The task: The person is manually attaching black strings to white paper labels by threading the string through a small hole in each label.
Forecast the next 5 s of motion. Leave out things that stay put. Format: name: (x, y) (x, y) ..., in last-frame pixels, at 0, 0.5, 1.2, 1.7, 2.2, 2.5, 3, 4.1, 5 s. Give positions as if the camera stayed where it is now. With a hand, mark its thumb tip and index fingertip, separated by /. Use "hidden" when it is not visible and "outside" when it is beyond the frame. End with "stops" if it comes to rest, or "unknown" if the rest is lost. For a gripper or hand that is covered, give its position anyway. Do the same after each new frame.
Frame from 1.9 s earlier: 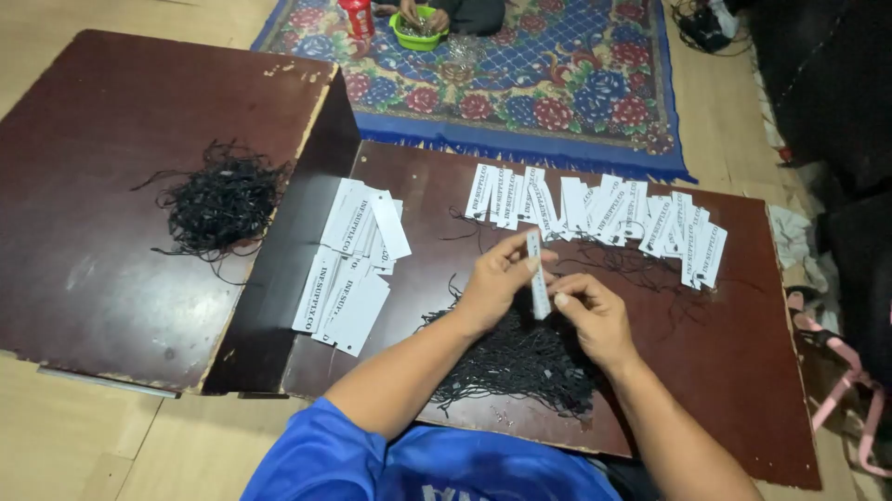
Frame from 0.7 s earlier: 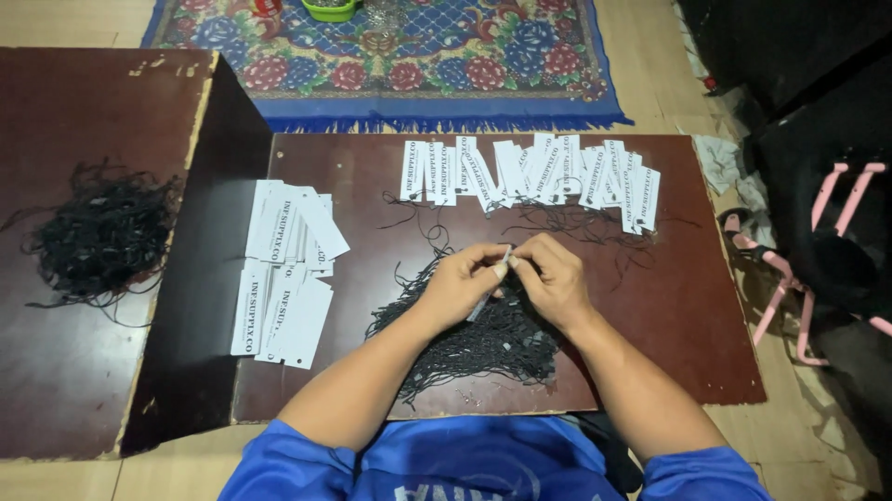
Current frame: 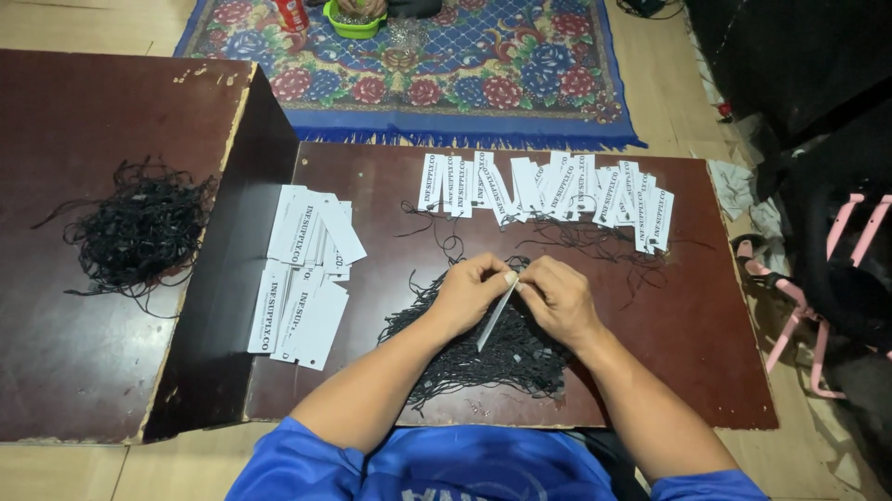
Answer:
white paper label: (496, 313) (492, 314) (508, 316) (506, 316) (509, 319) (505, 318) (512, 318) (621, 191) (646, 210)
black string: (517, 276) (516, 276) (514, 276) (514, 275) (515, 278) (513, 277) (513, 275) (536, 241) hidden
left hand: (511, 277)/(511, 276) (508, 277)/(505, 279) (509, 276)/(509, 278) (511, 277)/(513, 279) (514, 276)/(515, 279) (512, 278)/(513, 282) (509, 276)/(510, 280) (468, 242)/(467, 245) (468, 244)/(469, 244)
right hand: (518, 282)/(516, 282) (516, 283)/(515, 285) (517, 278)/(513, 280) (520, 275)/(517, 276) (518, 278)/(516, 280) (516, 280)/(514, 281) (518, 279)/(511, 281) (615, 230)/(619, 230) (656, 228)/(662, 217)

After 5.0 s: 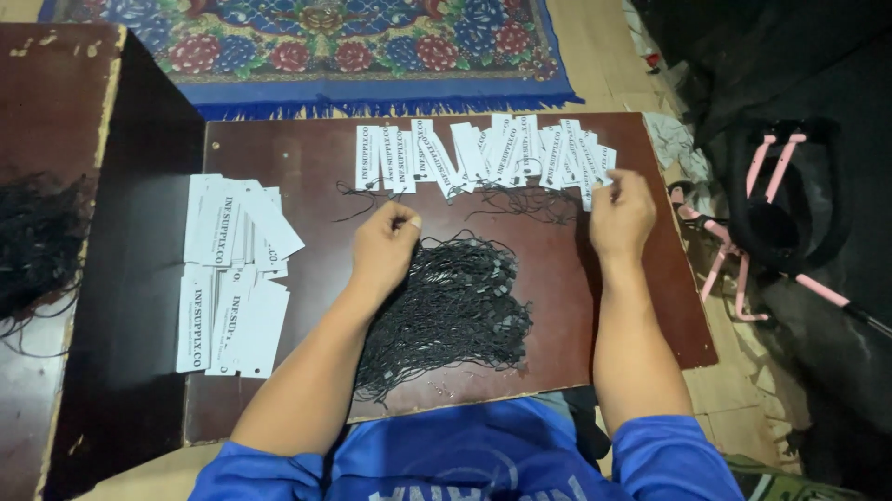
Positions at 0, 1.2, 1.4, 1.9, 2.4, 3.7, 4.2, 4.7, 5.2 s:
black string: hidden (478, 235) (472, 240) (467, 247) (471, 223) (472, 245) (468, 248) stops
left hand: (415, 223)/(416, 222) (457, 264)/(459, 241) (458, 254)/(456, 213) (464, 259)/(458, 255) (434, 227)/(430, 230) (459, 245)/(454, 248) (463, 250)/(456, 258) (466, 252)/(457, 267) (388, 208)/(368, 202)
right hand: (603, 187)/(607, 175) (492, 231)/(493, 230) (487, 234)/(483, 231) (477, 246)/(477, 245) (514, 219)/(518, 217) (485, 240)/(484, 247) (472, 255)/(470, 244) (468, 259)/(468, 259) (474, 250)/(473, 252)

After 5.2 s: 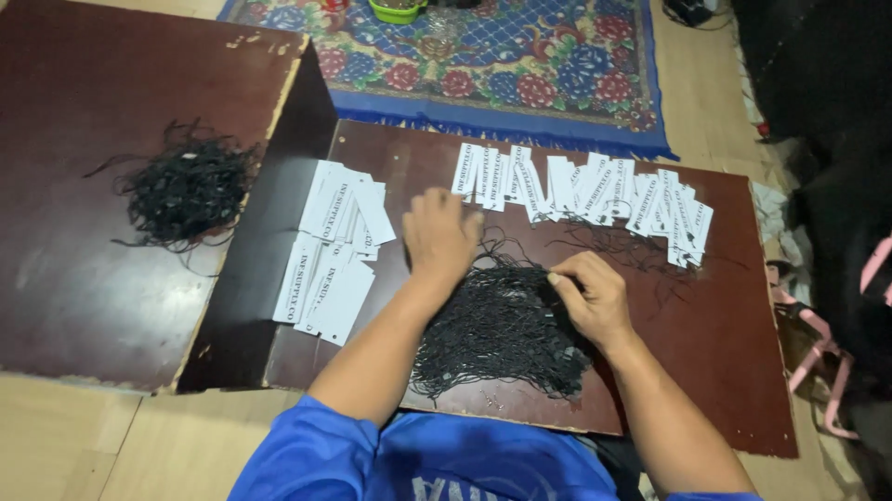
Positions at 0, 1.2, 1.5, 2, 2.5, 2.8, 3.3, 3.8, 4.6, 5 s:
white paper label: (374, 213) (399, 188) (411, 196) (509, 255) (523, 275) (526, 265) (538, 288) (533, 310) (534, 309) (561, 274)
left hand: (478, 219)/(462, 209) (392, 208)/(393, 190) (410, 213)/(413, 204) (508, 238)/(522, 228) (533, 265)/(542, 246) (540, 272)/(525, 246) (546, 286)/(554, 259) (538, 274)/(540, 273) (533, 274)/(536, 278) (516, 251)/(521, 255)

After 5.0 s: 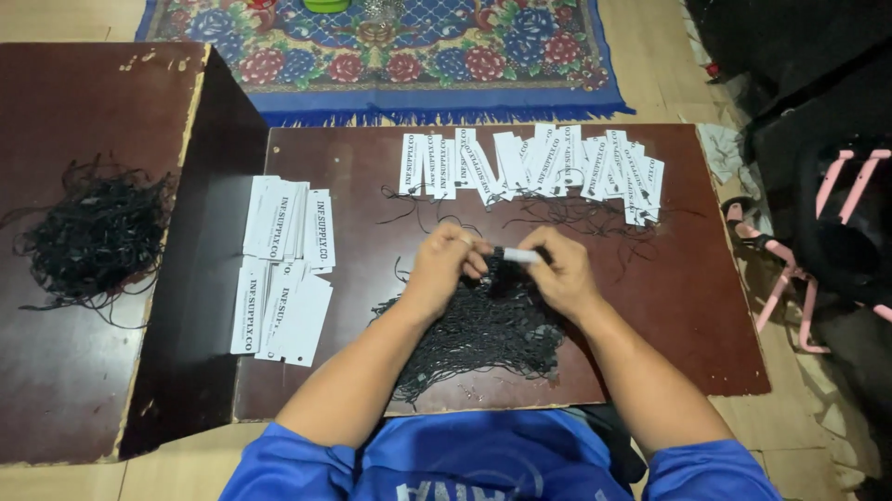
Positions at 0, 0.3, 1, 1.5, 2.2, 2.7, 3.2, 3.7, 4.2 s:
white paper label: (519, 256) (550, 198) (655, 152) (641, 188) (635, 185) stops
black string: (495, 250) (490, 227) (625, 211) hidden hidden hidden hidden hidden hidden
black string: hidden hidden hidden hidden hidden (507, 244) (513, 249) (505, 258) (503, 219)
left hand: (471, 239)/(477, 243) (420, 211)/(417, 214) (481, 249)/(479, 246) (439, 220)/(440, 220) (446, 229)/(451, 224) (453, 231)/(455, 227) (475, 260)/(480, 228) (504, 280)/(502, 259) (439, 220)/(447, 225)
right hand: (526, 254)/(522, 251) (553, 226)/(549, 227) (644, 194)/(645, 185) (661, 203)/(675, 192) (534, 251)/(530, 245) (521, 242)/(519, 241) (524, 247)/(528, 247) (513, 258)/(507, 258) (572, 218)/(567, 210)

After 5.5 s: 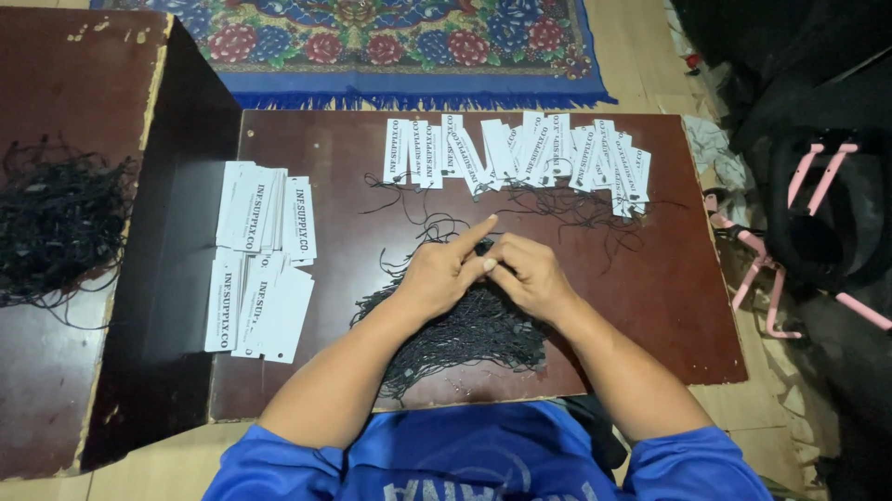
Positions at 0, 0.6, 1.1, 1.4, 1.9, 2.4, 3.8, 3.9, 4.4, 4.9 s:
white paper label: (254, 209) (254, 209) (247, 198) (248, 197) (249, 194) (257, 199) (484, 259) (484, 259) (481, 269) (484, 282)
black string: (489, 256) (493, 247) (491, 248) (490, 248) (491, 249) (490, 249) (503, 241) (503, 240) (502, 239) (493, 253)
left hand: (487, 261)/(491, 226) (296, 196)/(241, 180) (277, 203)/(256, 198) (259, 196)/(253, 196) (261, 175)/(263, 174) (273, 203)/(252, 196) (473, 264)/(488, 226) (476, 270)/(491, 229) (481, 278)/(497, 232) (484, 255)/(490, 249)
right hand: (486, 264)/(484, 266) (501, 244)/(502, 248) (498, 245)/(499, 249) (497, 245)/(498, 249) (497, 245)/(498, 249) (497, 246)/(498, 250) (503, 240)/(503, 243) (504, 238)/(503, 241) (506, 238)/(504, 241) (489, 256)/(492, 258)

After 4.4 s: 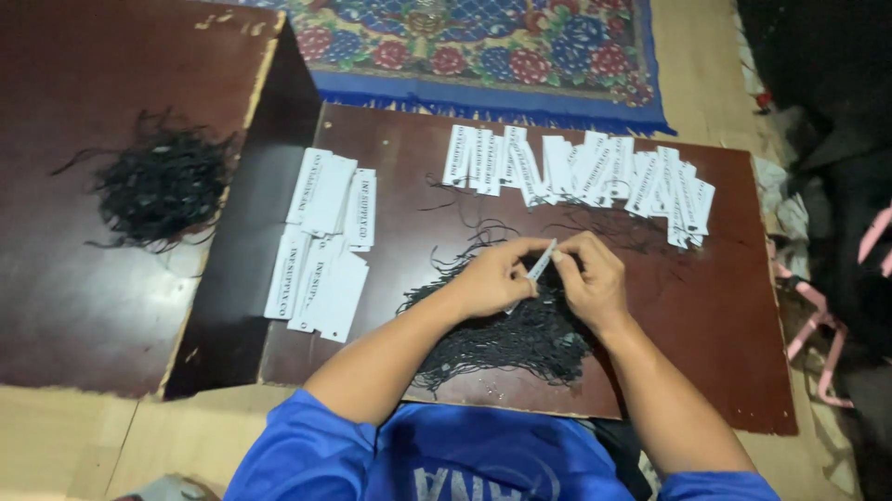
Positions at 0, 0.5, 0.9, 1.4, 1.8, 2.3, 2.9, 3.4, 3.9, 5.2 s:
white paper label: (532, 276) (533, 289) (537, 287) (580, 222) (679, 182) (711, 177) (688, 204) stops
black string: (555, 250) (544, 263) (542, 255) (538, 248) (563, 228) (650, 230) hidden hidden hidden hidden
left hand: (528, 286)/(550, 244) (534, 264)/(540, 260) (531, 262)/(533, 267) (501, 231)/(505, 238) (480, 217)/(483, 220) (479, 210)/(481, 215) (467, 204)/(467, 204) (487, 233)/(496, 211) (495, 235)/(500, 225) (533, 270)/(543, 259)
right hand: (558, 250)/(556, 253) (540, 265)/(543, 267) (542, 267)/(542, 270) (576, 248)/(581, 249) (653, 217)/(662, 220) (683, 214)/(707, 207) (617, 227)/(617, 218) (565, 259)/(573, 257) (577, 248)/(570, 245) (574, 255)/(569, 248)

